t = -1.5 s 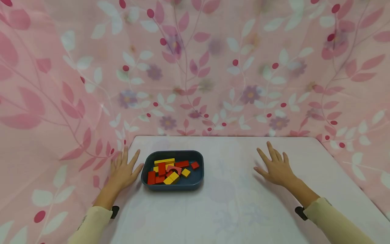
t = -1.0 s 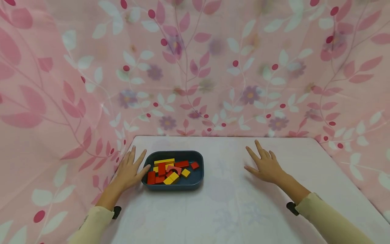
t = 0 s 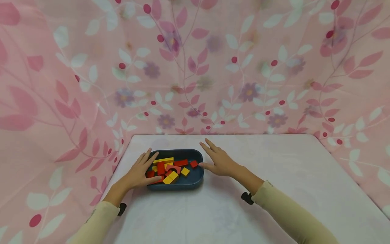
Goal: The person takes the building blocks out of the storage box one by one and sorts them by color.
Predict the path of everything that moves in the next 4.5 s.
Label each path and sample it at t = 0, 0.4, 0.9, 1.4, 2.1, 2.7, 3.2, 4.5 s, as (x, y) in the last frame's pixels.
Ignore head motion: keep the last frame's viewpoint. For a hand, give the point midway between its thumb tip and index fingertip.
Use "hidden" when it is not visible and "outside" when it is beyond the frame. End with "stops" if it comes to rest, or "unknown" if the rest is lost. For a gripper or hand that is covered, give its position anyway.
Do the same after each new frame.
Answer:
right hand: (198, 155) (188, 158) (179, 162) (171, 162) (169, 170) stops

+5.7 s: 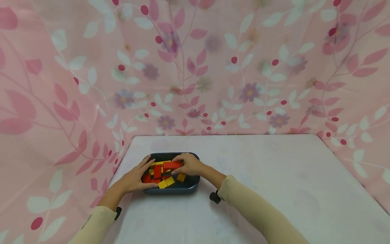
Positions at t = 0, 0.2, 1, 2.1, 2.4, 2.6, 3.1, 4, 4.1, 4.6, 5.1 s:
red arch block: (172, 165) (171, 164) (185, 150) (203, 154) (204, 154) (203, 154) (205, 154) (203, 152) (203, 152) (203, 152) (199, 155)
right hand: (170, 170) (170, 168) (187, 152) (206, 157) (206, 156) (206, 156) (206, 156) (206, 155) (206, 155) (207, 155) (210, 148)

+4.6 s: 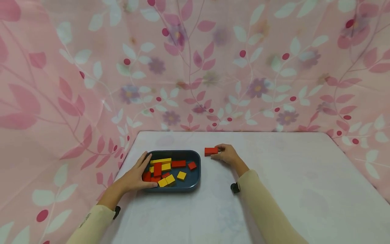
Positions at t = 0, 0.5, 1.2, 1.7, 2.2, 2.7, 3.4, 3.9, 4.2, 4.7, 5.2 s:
right hand: (212, 152) (215, 145) (212, 144) (206, 144) unknown

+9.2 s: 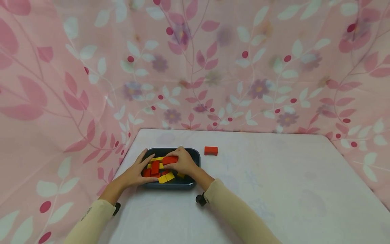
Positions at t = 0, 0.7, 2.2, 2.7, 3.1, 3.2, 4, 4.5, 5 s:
red rectangular block: (170, 160) (175, 158) (197, 152) (205, 149) (212, 146) (213, 145) (227, 143) (229, 146) (227, 150)
right hand: (163, 163) (169, 161) (191, 156) (199, 152) (206, 149) (207, 148) (222, 147) (224, 149) (223, 152)

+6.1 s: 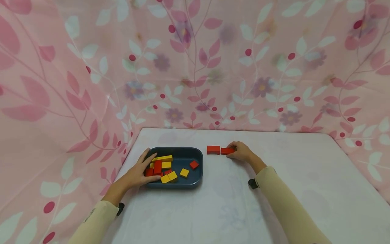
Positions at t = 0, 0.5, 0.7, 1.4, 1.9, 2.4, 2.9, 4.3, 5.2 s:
right hand: (226, 153) (225, 153) (225, 153) (224, 153) (224, 153) (224, 153) (228, 141) unknown

